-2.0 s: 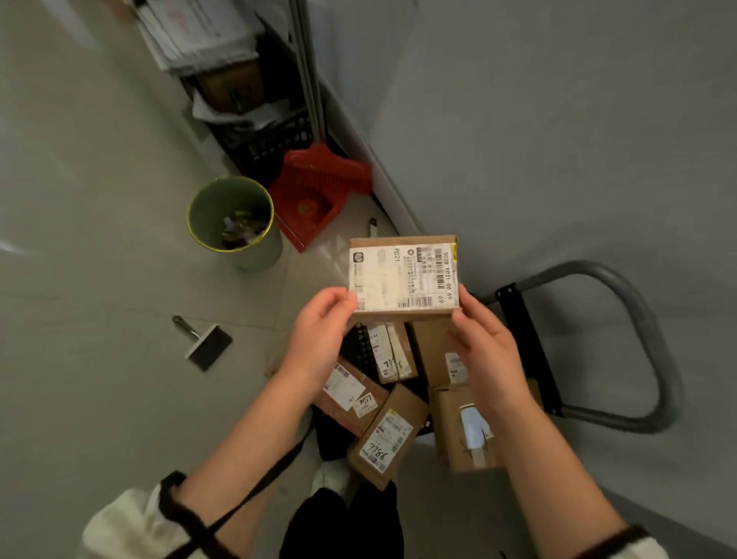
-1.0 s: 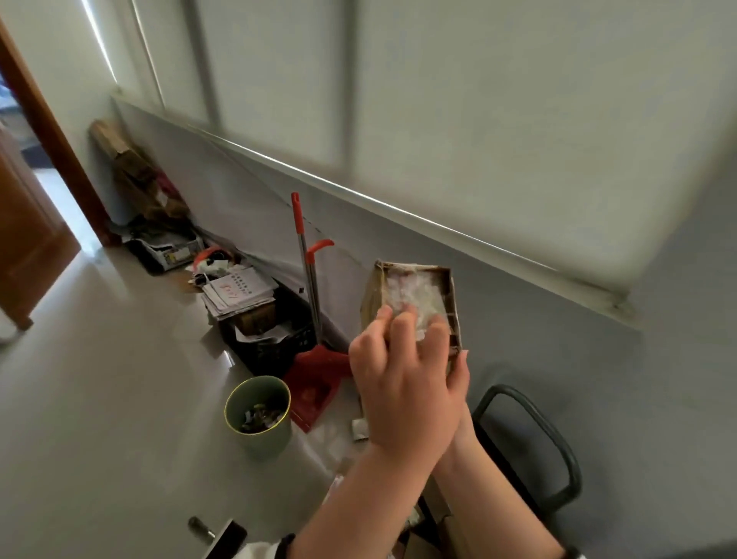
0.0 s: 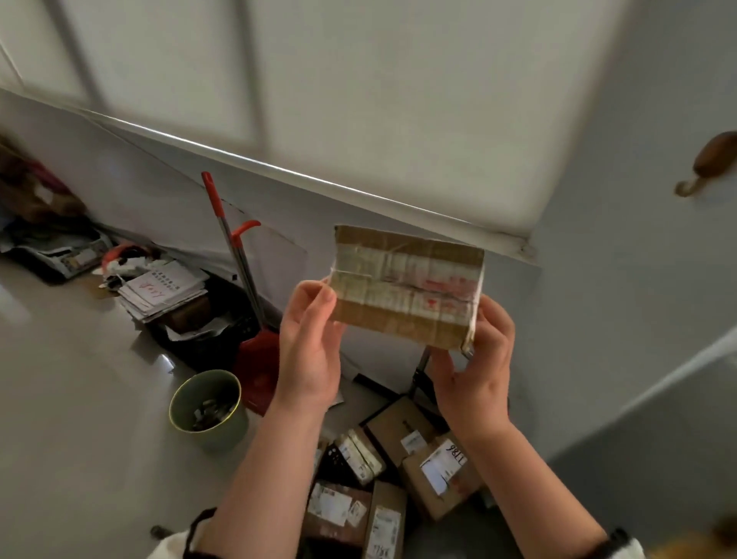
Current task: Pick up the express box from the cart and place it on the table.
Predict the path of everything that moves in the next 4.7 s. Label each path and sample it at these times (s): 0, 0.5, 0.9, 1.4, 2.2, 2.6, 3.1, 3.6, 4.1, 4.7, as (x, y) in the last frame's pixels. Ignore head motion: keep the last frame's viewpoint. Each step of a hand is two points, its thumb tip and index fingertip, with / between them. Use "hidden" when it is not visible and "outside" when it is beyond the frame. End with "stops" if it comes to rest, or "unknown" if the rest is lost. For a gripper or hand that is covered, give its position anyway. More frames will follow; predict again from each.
small cardboard box with white label: (405, 288) (624, 350) outside outside hidden hidden hidden hidden hidden hidden
left hand: (342, 288)/(341, 297) (565, 338)/(568, 330) outside outside unknown
right hand: (438, 328)/(451, 314) (686, 356)/(692, 335) outside outside unknown

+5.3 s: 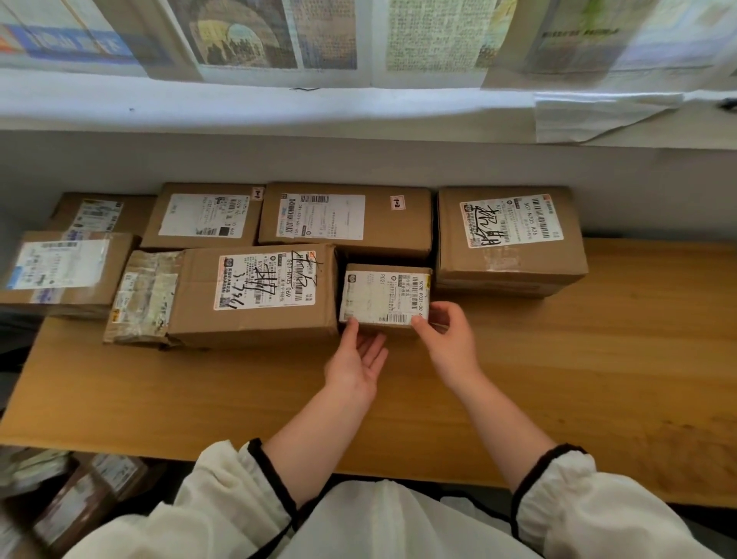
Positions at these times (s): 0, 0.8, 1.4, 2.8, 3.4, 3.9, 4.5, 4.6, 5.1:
large cardboard box with handwritten label: (256, 293) (256, 293) (256, 292) (109, 337) hidden hidden hidden hidden hidden
long cardboard box with green print: hidden hidden hidden (2, 555) (2, 555) (2, 555) (6, 554) outside outside
left hand: (360, 318)/(365, 328) (151, 319)/(139, 303) (193, 297)/(181, 272) outside outside outside outside outside outside
right hand: (413, 315)/(425, 304) (332, 295)/(337, 269) (326, 293)/(333, 280) outside outside outside outside outside outside

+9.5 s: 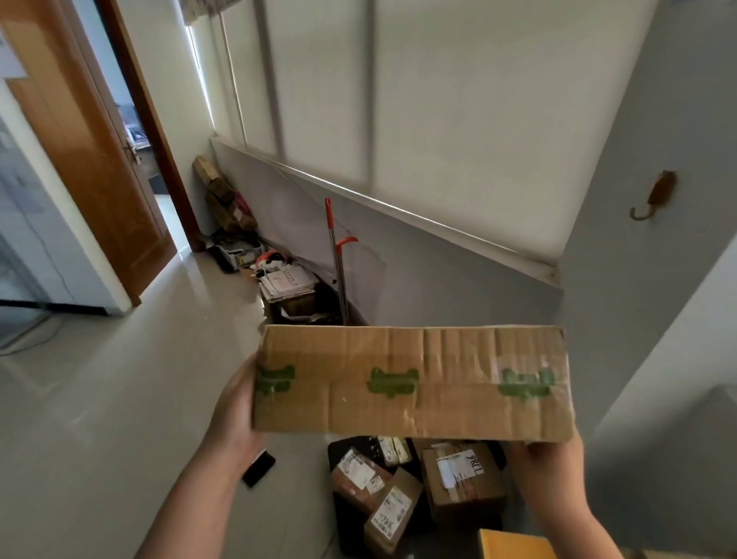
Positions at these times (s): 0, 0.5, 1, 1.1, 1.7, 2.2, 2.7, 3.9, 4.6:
long cardboard box with green print: (412, 382) (438, 341) (449, 335) (453, 357) (592, 542) outside outside outside outside
left hand: (261, 342)/(300, 356) (316, 374)/(328, 327) (376, 295)/(372, 299) (395, 294)/(385, 305) (527, 411)/(533, 411) (582, 530)/(589, 527) (575, 530)/(580, 534) (577, 483)/(581, 472) (554, 468)/(562, 459)
right hand: (499, 419)/(508, 396) (528, 393)/(534, 382) (498, 350)/(516, 328) (501, 353)/(519, 330) outside outside outside outside outside

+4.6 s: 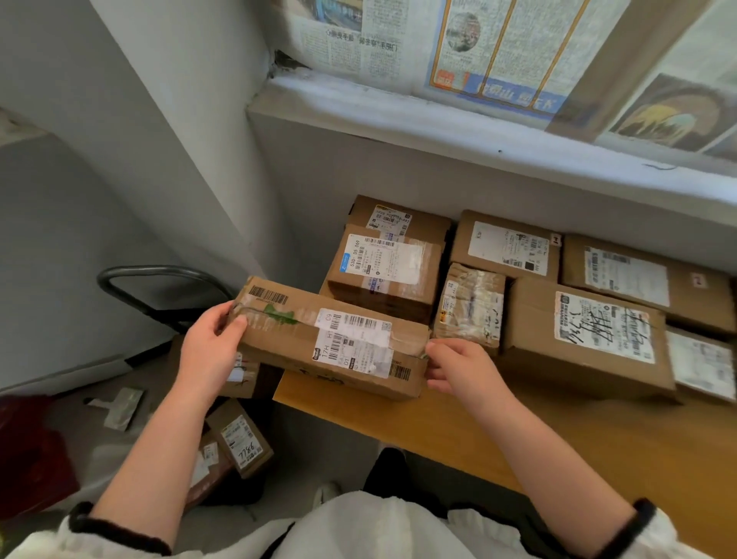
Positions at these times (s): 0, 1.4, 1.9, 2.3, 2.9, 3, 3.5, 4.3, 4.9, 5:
long cardboard box with green print: (330, 339) (508, 389) (512, 390) (499, 372) (499, 372) hidden hidden hidden hidden hidden
cardboard box with red tape: (205, 467) (205, 467) (205, 467) (205, 467) (205, 467) (205, 467) (205, 467) (192, 468) (191, 471) (189, 475)
left hand: (242, 313)/(239, 296) (429, 370)/(428, 355) (435, 371)/(432, 355) (425, 367)/(409, 347) outside/(36, 546) outside outside (166, 500)/(159, 508) (165, 505)/(170, 509) (162, 509)/(167, 513)
right hand: (424, 339)/(416, 336) (639, 413)/(645, 411) (643, 410)/(643, 407) (654, 406)/(659, 383) (256, 420)/(252, 372) (203, 438)/(202, 392) (134, 437)/(145, 416) (199, 455)/(211, 453) (199, 454)/(190, 460) (195, 455)/(188, 463)

